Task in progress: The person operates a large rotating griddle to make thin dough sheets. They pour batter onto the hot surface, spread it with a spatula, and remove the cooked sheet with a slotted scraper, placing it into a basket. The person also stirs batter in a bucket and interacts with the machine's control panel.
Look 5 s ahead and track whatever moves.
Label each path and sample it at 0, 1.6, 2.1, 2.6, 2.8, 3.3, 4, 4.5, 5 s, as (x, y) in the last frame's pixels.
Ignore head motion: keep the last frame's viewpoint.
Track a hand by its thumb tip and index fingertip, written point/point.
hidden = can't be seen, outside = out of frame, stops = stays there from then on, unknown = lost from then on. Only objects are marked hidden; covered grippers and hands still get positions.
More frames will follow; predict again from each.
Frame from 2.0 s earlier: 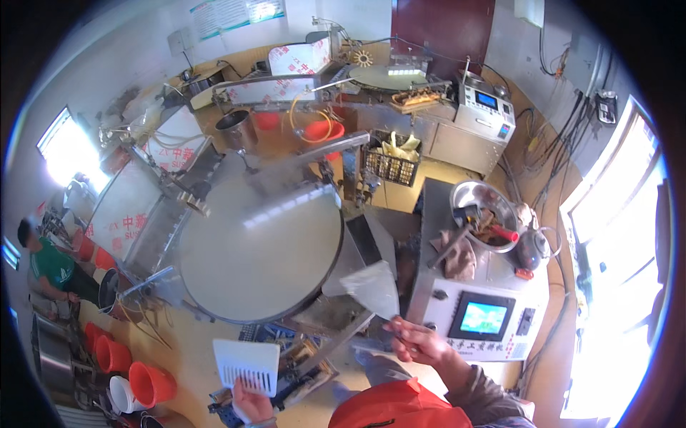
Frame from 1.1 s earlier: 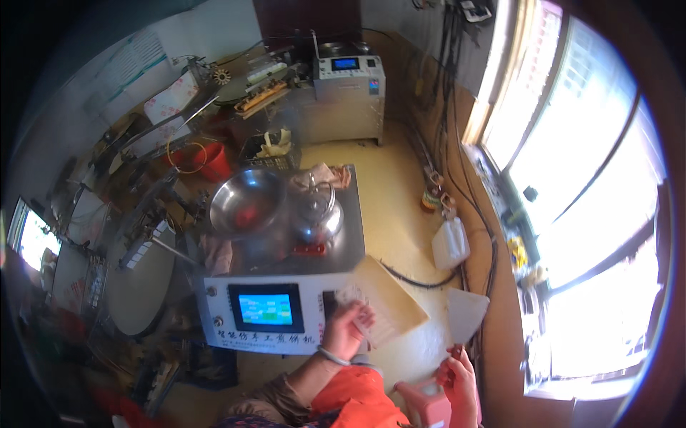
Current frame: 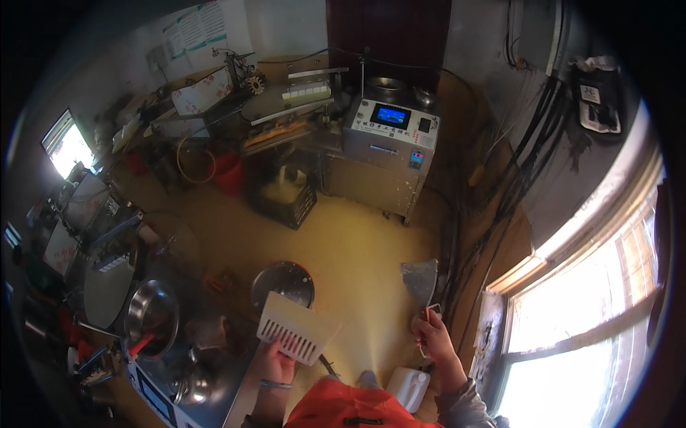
white slotted plastic scraper: (295, 327) hidden (224, 177) (224, 172) (227, 157) (204, 163) (168, 169) (152, 161) (145, 162)
metal spatula with wooden handle: (421, 289) (331, 90) (319, 100) (325, 99) (310, 103) (273, 90) (277, 132) (242, 120) (182, 132)
right hand: (419, 321)/(418, 317) (330, 96)/(333, 95) (326, 105)/(326, 103) (329, 103)/(331, 103) (316, 106)/(316, 107) (282, 90)/(280, 92) (271, 143)/(268, 145) (231, 133)/(240, 132) (177, 139)/(179, 137)

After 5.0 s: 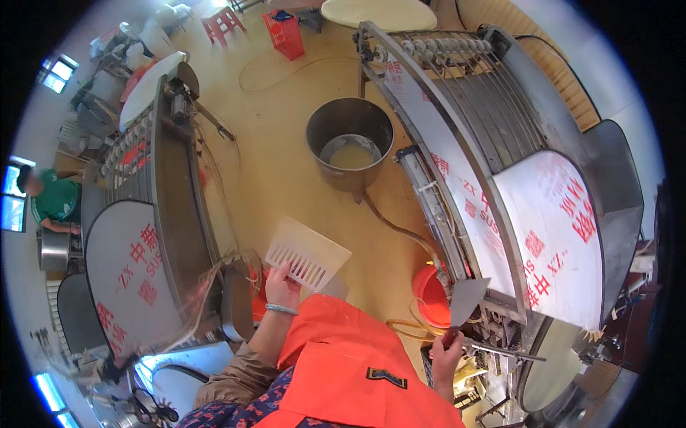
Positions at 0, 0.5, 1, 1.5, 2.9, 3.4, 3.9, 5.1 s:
white slotted plastic scraper: (307, 253) (269, 211) (272, 204) (334, 174) (266, 246) (221, 320) (278, 368) (430, 390)
metal spatula with wooden handle: (464, 305) (399, 223) (365, 133) (355, 110) (349, 182) (261, 177) (195, 299) outside
left hand: (286, 264)/(286, 255) (253, 220)/(255, 212) (257, 209)/(257, 204) (319, 177)/(322, 178) (259, 259)/(261, 254) (226, 340)/(222, 332) (302, 367)/(300, 369) (440, 375)/(440, 376)
right hand: (438, 338)/(446, 335) (394, 259)/(401, 255) (378, 148)/(384, 142) (371, 124)/(371, 117) (357, 210)/(361, 204) (298, 207)/(295, 198) (209, 267)/(200, 263) outside/(316, 427)

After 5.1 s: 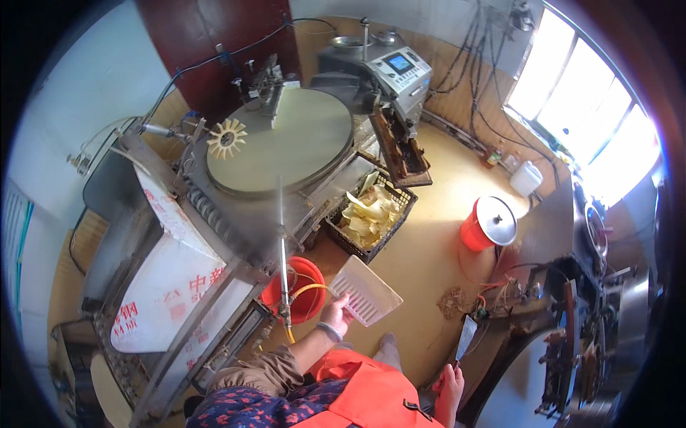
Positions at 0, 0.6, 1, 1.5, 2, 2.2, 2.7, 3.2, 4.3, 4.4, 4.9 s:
white slotted plastic scraper: (366, 291) (310, 340) (230, 423) outside (237, 424) (251, 419) (268, 411) hidden hidden hidden hidden
metal spatula with wooden handle: (464, 341) (432, 288) (339, 355) (243, 405) outside outside outside outside stops
left hand: (346, 295)/(349, 291) (304, 356)/(301, 343) outside outside outside (247, 427)/(249, 427) (268, 417)/(271, 415) (259, 384)/(257, 383) (226, 388)/(226, 385) (226, 386)/(225, 383) (227, 404)/(226, 404)
right hand: (450, 365)/(448, 370) (434, 314)/(439, 316) (353, 386)/(362, 384) (263, 426)/(268, 424) outside outside outside outside outside stops

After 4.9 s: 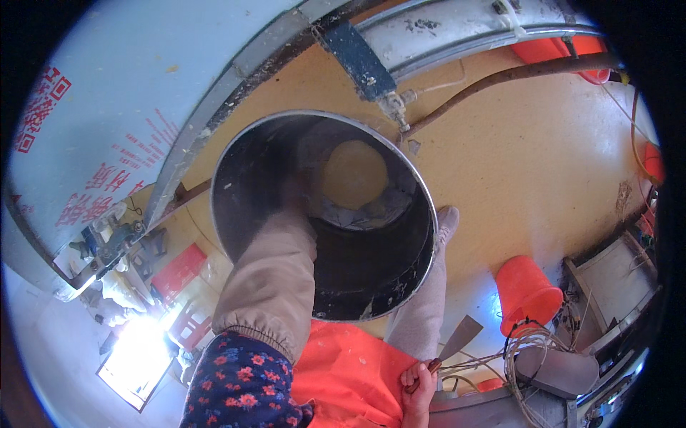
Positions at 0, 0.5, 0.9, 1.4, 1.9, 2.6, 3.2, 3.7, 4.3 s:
white slotted plastic scraper: hidden (359, 203) (344, 202) (320, 200) (287, 199) hidden hidden outside outside
metal spatula with wooden handle: (457, 341) (454, 343) (452, 340) (437, 346) (504, 350) hidden outside outside outside
torn round dough sheet: hidden hidden hidden (481, 402) (481, 402) (481, 402) (481, 402) (481, 402) (448, 408)
left hand: (303, 173)/(298, 171) (346, 202)/(344, 198) (336, 184)/(333, 183) (339, 198)/(330, 188) (301, 186)/(297, 178) unknown
right hand: (421, 366)/(426, 369) (420, 365)/(422, 369) (416, 359)/(417, 362) (408, 360)/(405, 364) (470, 377)/(463, 377) unknown

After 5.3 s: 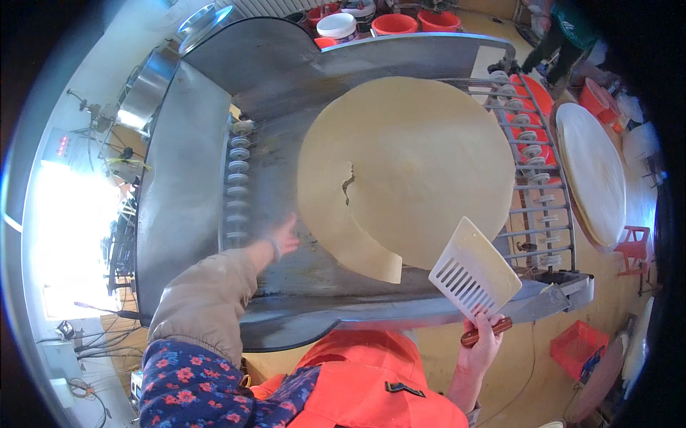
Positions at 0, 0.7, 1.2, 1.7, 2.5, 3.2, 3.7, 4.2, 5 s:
white slotted plastic scraper: (475, 272) (499, 302) (516, 313) (443, 372) (196, 370) (181, 378) (177, 374) (179, 365) (186, 365)
metal spatula with wooden handle: (525, 315) (541, 349) (554, 362) (521, 422) (296, 386) (195, 370) (187, 352) (192, 349) (185, 348)
torn round dough sheet: (405, 177) (433, 174) (435, 177) (393, 173) stops
left hand: (298, 220)/(289, 222) (446, 272)/(446, 267) (441, 291)/(445, 270) (410, 413)/(428, 393) (207, 388)/(206, 387) (189, 387)/(187, 384) (184, 380)/(182, 378) (184, 371)/(184, 369) (190, 370)/(191, 368)
right hand: (482, 315)/(493, 321) (498, 344)/(505, 351) (512, 355)/(518, 363) (450, 403)/(463, 408) (300, 410)/(307, 417) (210, 395)/(213, 386) (199, 375)/(205, 364) (200, 373)/(207, 364) (193, 370)/(200, 364)

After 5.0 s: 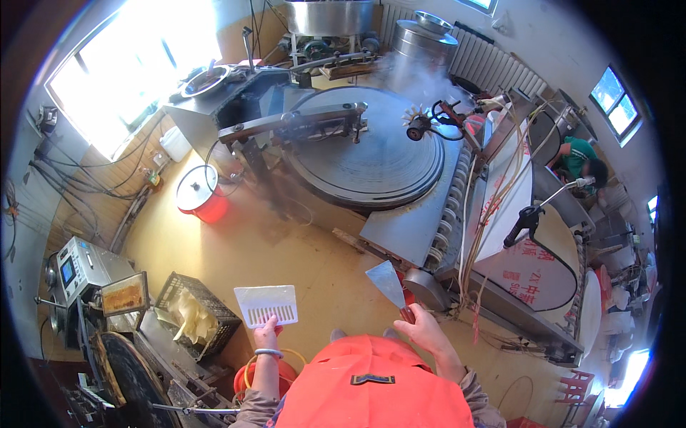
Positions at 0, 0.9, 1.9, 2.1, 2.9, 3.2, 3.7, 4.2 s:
white slotted plastic scraper: (266, 305) (224, 292) (138, 225) (127, 220) (107, 177) (116, 150) (130, 109) (171, 73)
metal spatula with wooden handle: (389, 288) (318, 236) (189, 137) (175, 126) (141, 119) (141, 115) (154, 92) (169, 67)
left hand: (273, 316)/(272, 313) (231, 301)/(230, 299) (140, 229)/(142, 230) (129, 223)/(131, 225) (105, 181)/(107, 182) (114, 153)/(116, 154) (128, 113)/(129, 114) (168, 77)/(167, 78)
right hand: (397, 322)/(405, 317) (335, 264)/(342, 255) (181, 159)/(188, 158) (169, 145)/(174, 142) (131, 133)/(136, 133) (130, 129)/(134, 130) (142, 104)/(146, 105) (165, 76)/(165, 80)

